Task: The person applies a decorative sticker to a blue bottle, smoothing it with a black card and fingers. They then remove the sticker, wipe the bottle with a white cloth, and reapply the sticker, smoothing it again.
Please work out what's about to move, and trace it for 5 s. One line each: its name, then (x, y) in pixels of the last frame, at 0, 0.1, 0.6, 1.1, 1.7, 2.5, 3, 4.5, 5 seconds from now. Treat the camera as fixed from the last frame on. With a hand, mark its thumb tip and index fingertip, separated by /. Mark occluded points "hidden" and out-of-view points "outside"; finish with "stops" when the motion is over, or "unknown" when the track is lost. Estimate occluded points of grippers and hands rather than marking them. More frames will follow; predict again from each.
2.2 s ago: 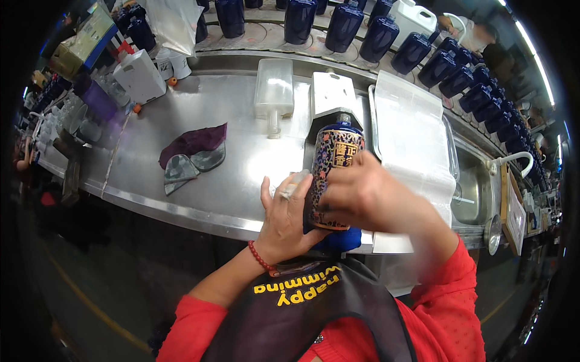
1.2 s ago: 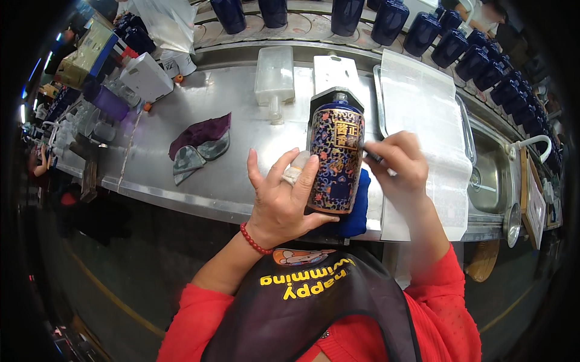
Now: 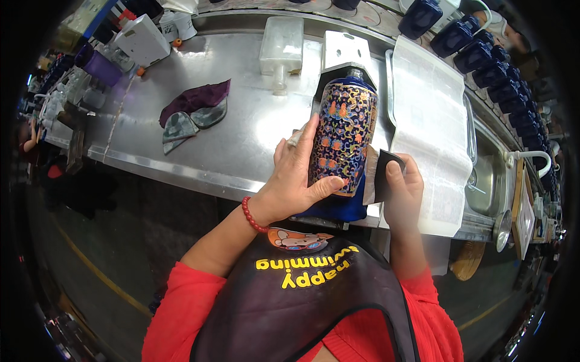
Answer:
black smoothing card: (384, 176) (382, 174) (379, 176) (381, 175) (386, 169) (390, 164) hidden hidden hidden
left hand: (342, 186)/(312, 116) (341, 185)/(313, 115) (336, 145)/(318, 109) (347, 108)/(326, 92) (351, 93)/(341, 83) (341, 86)/(343, 83) (335, 81)/(350, 86) (343, 90)/(347, 83) (343, 88)/(346, 81)
right hand: (391, 161)/(383, 160) (390, 161)/(382, 159) (383, 163)/(380, 159) (387, 162)/(386, 156) (395, 157)/(393, 148) (401, 153)/(398, 143) (399, 141)/(397, 107) (381, 128)/(357, 91) (384, 125)/(356, 88)

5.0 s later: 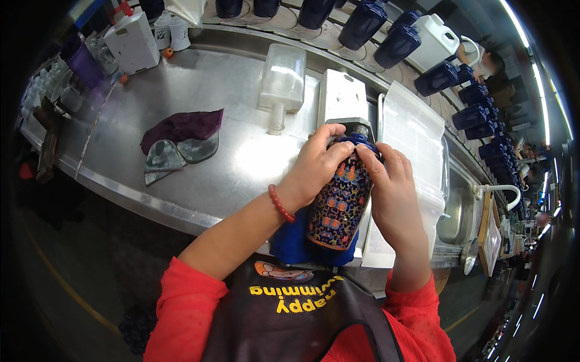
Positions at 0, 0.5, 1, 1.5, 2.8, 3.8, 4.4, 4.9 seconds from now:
black smoothing card: hidden hidden hidden hidden hidden hidden (341, 244) (364, 227)
left hand: (347, 143)/(346, 131) (323, 242)/(316, 182) (317, 262)/(322, 232) (319, 261)/(323, 231) (320, 264)/(325, 235) (335, 256)/(350, 218) (324, 243)/(314, 193) (329, 242)/(332, 193)
right hand: (378, 181)/(361, 147) (369, 222)/(367, 189) (344, 257)/(340, 235) (346, 254)/(335, 237) (344, 255)/(353, 228) (374, 238)/(381, 219) (341, 237)/(343, 233) (366, 215)/(369, 210)

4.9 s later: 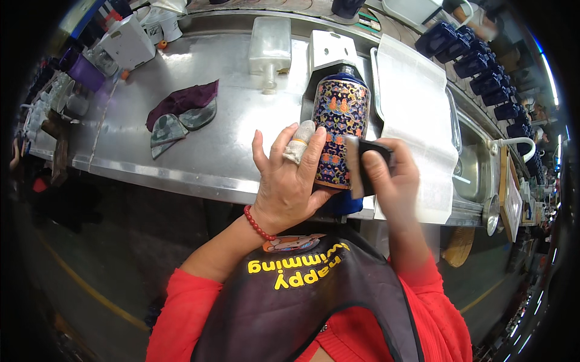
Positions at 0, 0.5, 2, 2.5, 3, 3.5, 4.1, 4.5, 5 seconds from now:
left hand: (335, 190)/(325, 131) (326, 188)/(320, 132) (335, 188)/(334, 133) (328, 185)/(342, 150) (318, 186)/(340, 160) (312, 184)/(334, 167) (337, 204)/(328, 135) (345, 213)/(346, 139) (361, 169)/(347, 88)
right hand: (366, 151)/(369, 148) (366, 180)/(362, 152) (351, 197)/(356, 167) (342, 191)/(363, 155) (339, 188)/(358, 153) (336, 188)/(359, 152) (332, 190)/(358, 149) (333, 194)/(359, 147) (346, 160)/(363, 120)

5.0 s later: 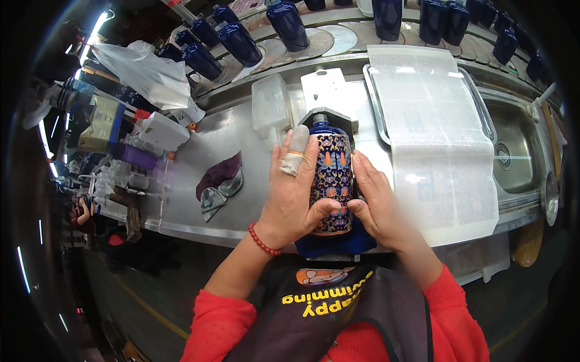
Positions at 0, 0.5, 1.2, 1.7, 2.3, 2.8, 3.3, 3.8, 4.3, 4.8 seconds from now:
left hand: (347, 213)/(318, 140) (345, 199)/(318, 132) (346, 199)/(324, 134) (346, 201)/(322, 136) (349, 216)/(324, 141) (349, 244)/(321, 167) (339, 232)/(319, 185) (340, 234)/(332, 194) (339, 242)/(328, 209) (341, 243)/(322, 210)
right hand: (345, 203)/(354, 158) (342, 180)/(345, 139) (338, 177)/(337, 140) (341, 177)/(342, 137) (342, 192)/(348, 149) (348, 201)/(358, 158) (342, 229)/(346, 185) (342, 228)/(347, 185) (344, 228)/(349, 185) (359, 223)/(345, 198)

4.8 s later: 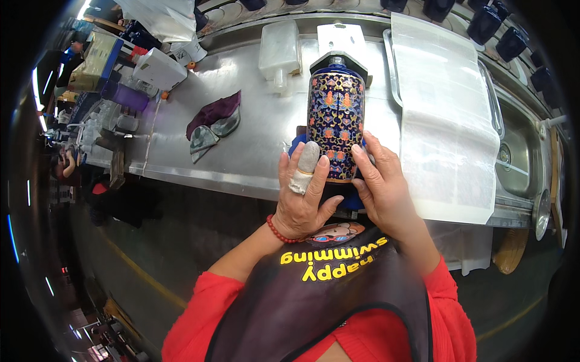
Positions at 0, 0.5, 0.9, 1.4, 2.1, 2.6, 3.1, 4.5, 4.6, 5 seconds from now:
black smoothing card: hidden (375, 154) (353, 147) (384, 138) hidden hidden hidden hidden hidden hidden
left hand: (339, 198)/(326, 157) (336, 198)/(320, 157) (332, 200)/(312, 158) (325, 159)/(321, 99) (334, 120)/(330, 84) (334, 79)/(335, 73) (346, 180)/(353, 91) (315, 96)/(324, 76) (313, 95)/(322, 75) (310, 99)/(315, 71)
right hand: (361, 179)/(353, 148) (369, 162)/(379, 149) (344, 151)/(349, 145) (389, 134)/(389, 127) (377, 116)/(354, 81) (388, 110)/(370, 72) (409, 95)/(391, 65) (392, 99)/(369, 70) (392, 97)/(370, 68) (386, 99)/(354, 67)

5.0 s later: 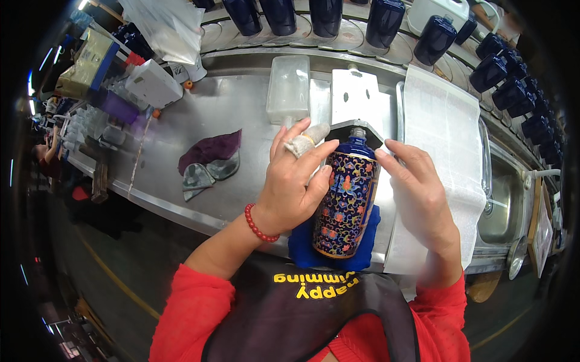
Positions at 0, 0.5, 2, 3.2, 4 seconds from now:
left hand: (326, 171)/(336, 141) (336, 185)/(343, 152) (349, 232)/(326, 148) (341, 250)/(322, 185) (342, 264)/(337, 174)
right hand: (398, 179)/(379, 150) (382, 184)/(358, 156) (388, 185)/(374, 152) (390, 171)/(392, 159) (370, 211)/(365, 179)

